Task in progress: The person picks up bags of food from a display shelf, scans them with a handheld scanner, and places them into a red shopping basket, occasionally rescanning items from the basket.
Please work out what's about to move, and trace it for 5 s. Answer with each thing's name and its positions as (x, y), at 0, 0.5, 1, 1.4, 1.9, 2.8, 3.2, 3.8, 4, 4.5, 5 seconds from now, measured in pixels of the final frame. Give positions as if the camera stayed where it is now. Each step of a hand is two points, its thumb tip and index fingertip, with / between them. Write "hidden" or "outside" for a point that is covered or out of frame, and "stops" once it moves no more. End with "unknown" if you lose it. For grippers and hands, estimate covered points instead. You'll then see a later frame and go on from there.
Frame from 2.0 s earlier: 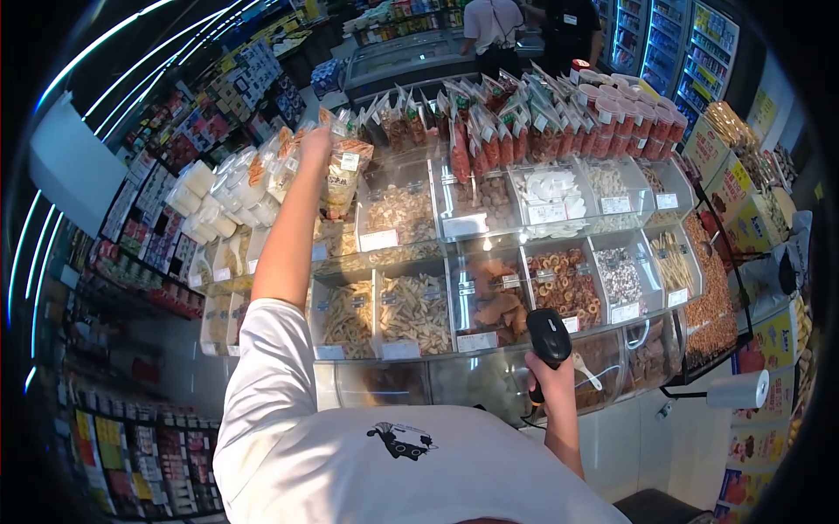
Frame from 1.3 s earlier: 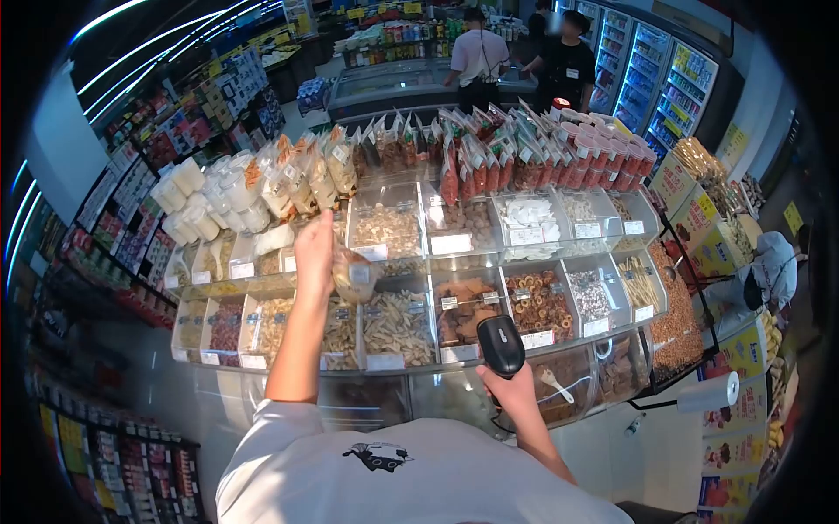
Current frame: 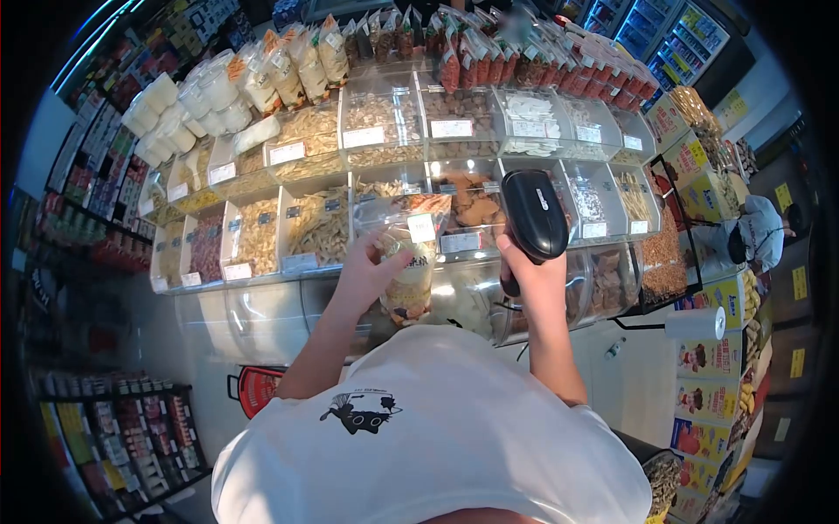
black handheld barcode scanner: (532, 219) (455, 250) (485, 232) (506, 221) (505, 223) (496, 245) (396, 296) (315, 372) (340, 412) (334, 442) (295, 460)
clear food pouch with orange corner: (406, 259) (390, 238) (365, 127) (343, 47) (343, 60) (346, 62) (346, 62) (346, 62) (346, 62) (346, 62) hidden
left hand: (409, 253)/(402, 228) (399, 244)/(389, 218) (376, 128)/(360, 117) (356, 63)/(333, 55) (364, 92)/(339, 87) (262, 141)/(252, 125) (243, 192)/(230, 170) (327, 387)/(331, 378) (331, 427)/(330, 419) (342, 485)/(344, 484) (302, 506)/(302, 507)
right hand: (499, 246)/(504, 226) (447, 288)/(445, 270) (471, 259)/(471, 249) (494, 244)/(498, 243) (495, 242)/(497, 241) (486, 267)/(489, 264) (385, 325)/(391, 320) (318, 399)/(326, 384) (350, 434)/(349, 417) (348, 457)/(347, 448) (302, 472)/(303, 459)

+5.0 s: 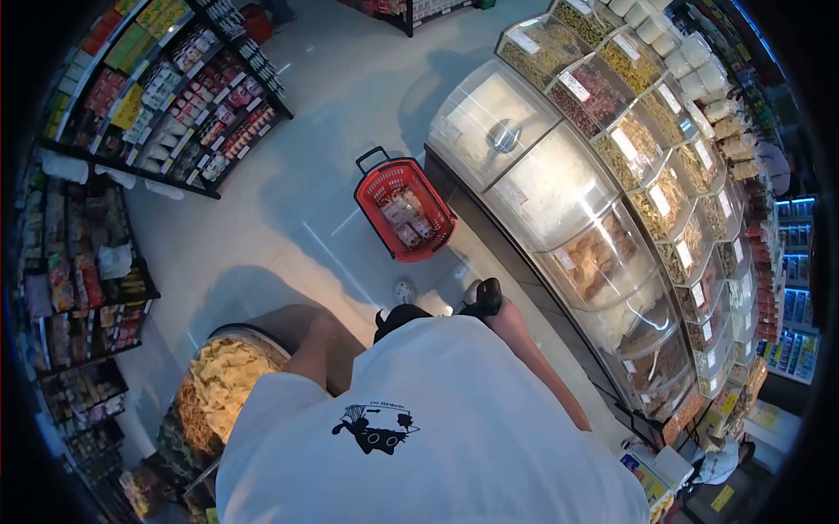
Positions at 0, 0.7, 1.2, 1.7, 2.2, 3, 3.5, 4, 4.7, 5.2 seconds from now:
black handheld barcode scanner: (486, 299) (484, 215) (473, 234) (467, 232) (491, 253) (484, 240) (473, 234) (467, 227) (515, 236) (612, 320)
clear food pouch with orange corner: hidden hidden hidden hidden (396, 221) (397, 226) (393, 217) (404, 205) (441, 198) (596, 274)
clear food pouch with pale slices: hidden hidden (390, 207) (390, 207) (390, 207) (391, 211) (406, 210) (412, 212) (433, 219) (557, 297)
left hand: (335, 326)/(333, 326) (373, 241)/(370, 246) (385, 201)/(385, 201) (420, 219)/(418, 222) (400, 216)/(398, 217) (402, 218)/(396, 220) (404, 223)/(400, 224) (404, 220)/(405, 219) (427, 206)/(427, 199) (579, 270)/(579, 274)
right hand: (486, 316)/(492, 305) (488, 228)/(492, 220) (473, 242)/(477, 233) (462, 238)/(465, 231) (483, 262)/(492, 250) (474, 242)/(487, 243) (466, 241)/(473, 233) (465, 236)/(473, 229) (512, 252)/(520, 245) (598, 331)/(622, 310)

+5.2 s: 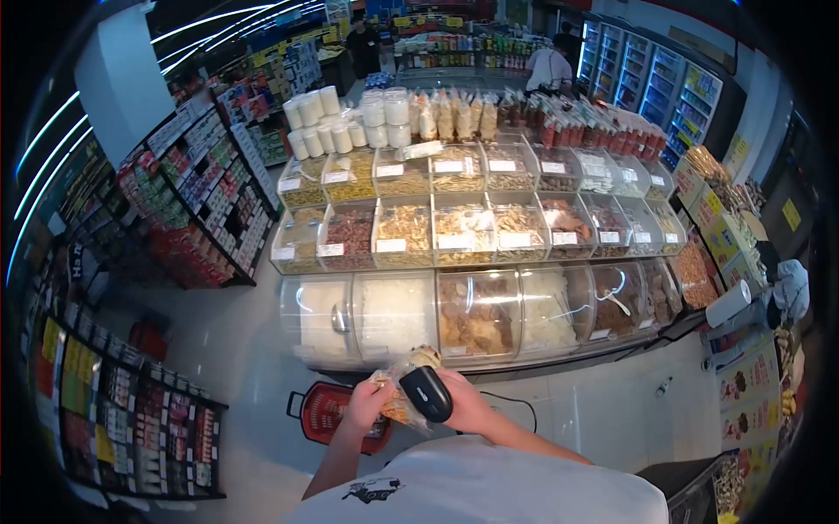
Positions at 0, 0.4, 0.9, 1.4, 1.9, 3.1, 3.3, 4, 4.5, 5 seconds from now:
black handheld barcode scanner: (426, 394) (586, 311) (579, 275) (565, 260) (579, 255) (592, 223) (584, 211) (601, 223) (614, 221) (619, 223)
clear food pouch with orange corner: (409, 371) (546, 250) (503, 183) (487, 180) (471, 186) (512, 171) (528, 175) (548, 169) (527, 123) (514, 111)
clear food pouch with pale slices: (404, 409) (507, 288) (480, 203) (469, 205) (443, 217) stops
left hand: (390, 384)/(398, 383) (509, 248)/(514, 252) (479, 177)/(483, 182) (466, 166)/(459, 175) (447, 173)/(445, 183) (519, 138)/(516, 139) (532, 152)/(527, 153) (537, 134)/(533, 139) (526, 102)/(519, 104) (513, 95)/(511, 91)
right hand: (428, 409)/(422, 382) (580, 323)/(583, 309) (571, 284)/(577, 277) (556, 270)/(563, 265) (570, 266)/(576, 261) (591, 242)/(584, 224) (588, 234)/(576, 210) (597, 237)/(594, 230) (609, 229)/(609, 228) (612, 227)/(613, 228)

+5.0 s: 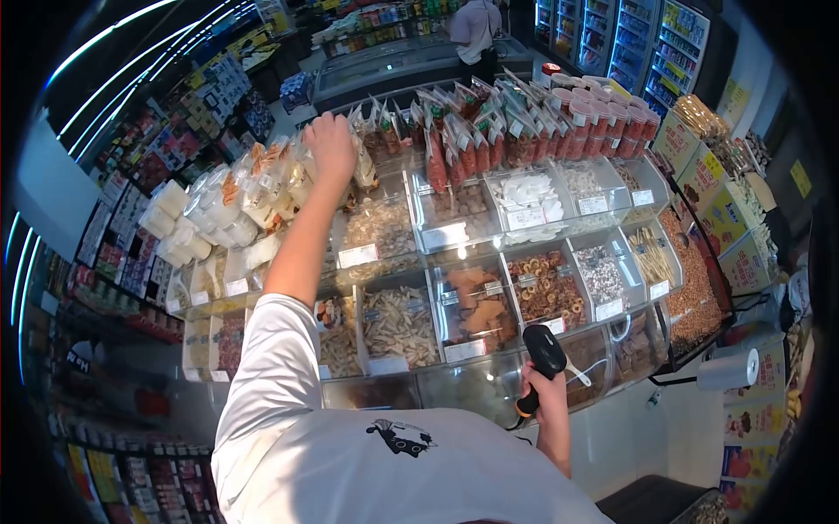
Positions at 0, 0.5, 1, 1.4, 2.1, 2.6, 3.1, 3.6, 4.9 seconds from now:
black handheld barcode scanner: (543, 356) (528, 386) (500, 410) (448, 420) (400, 450) (301, 472) (384, 423) (494, 379) (314, 497)
clear food pouch with pale slices: (328, 314) (328, 314) (328, 314) (324, 310) (268, 381) (301, 421) (364, 345) (361, 170) hidden
left hand: (346, 135)/(342, 129) (370, 191)/(371, 187) (304, 292)/(299, 287) (282, 323)/(272, 333) (196, 346)/(205, 353) (246, 379)/(257, 402) (295, 296)/(309, 305) (357, 161)/(345, 162) outside
right hand: (525, 370)/(529, 365) (508, 401)/(515, 396) (481, 425)/(488, 420) (430, 438)/(436, 433) (386, 469)/(396, 460) (301, 500)/(296, 473) (381, 456)/(378, 426) (485, 409)/(484, 388) (323, 507)/(324, 498)

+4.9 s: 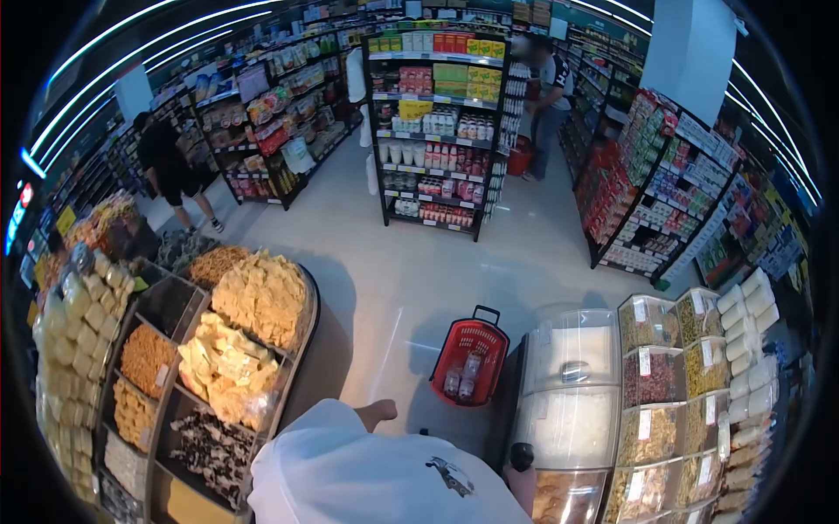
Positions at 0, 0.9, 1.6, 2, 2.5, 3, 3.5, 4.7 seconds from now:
black handheld barcode scanner: (522, 457) (519, 338) (484, 398) (489, 409) (489, 409) (497, 402) (493, 415) (482, 399)
white-labelled food pouch: (454, 381) (454, 381) (454, 381) (457, 376) (459, 373) (468, 375) stops
left hand: (389, 417)/(386, 418) (401, 337)/(405, 337) (472, 339)/(473, 341) (463, 364)/(465, 359) (461, 361)/(461, 361) (470, 353)/(469, 354) stops
right hand: (509, 467)/(516, 465) (516, 344)/(521, 345) (480, 397)/(488, 399) (483, 407)/(493, 410) (483, 408)/(492, 410) (490, 401)/(498, 403) (486, 413)/(494, 414) (478, 398)/(483, 400)

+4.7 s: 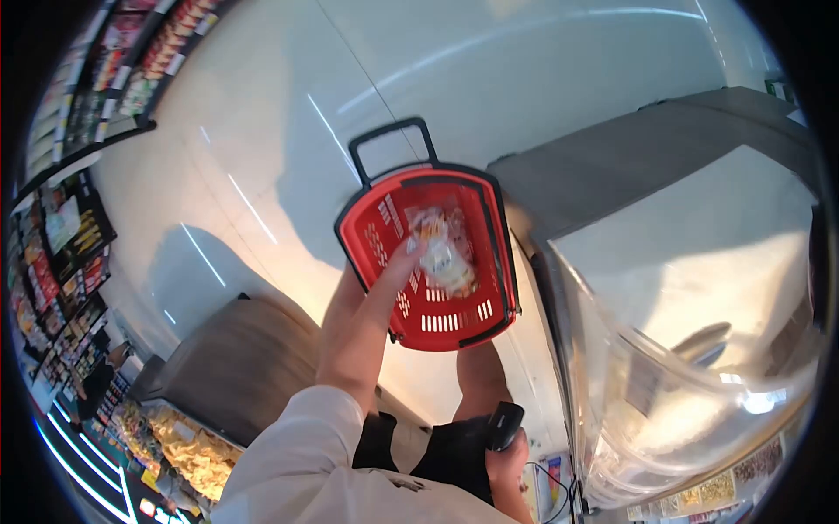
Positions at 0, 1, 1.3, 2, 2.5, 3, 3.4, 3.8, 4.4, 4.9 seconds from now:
black handheld barcode scanner: (503, 427) hidden outside outside outside outside outside outside outside outside
white-labelled food pouch: (443, 258) hidden outside outside outside outside outside hidden outside hidden
white-labelled food pouch: hidden hidden hidden outside (705, 523) (723, 491) stops
right hand: (495, 435)/(505, 433) outside outside outside outside outside outside outside outside outside

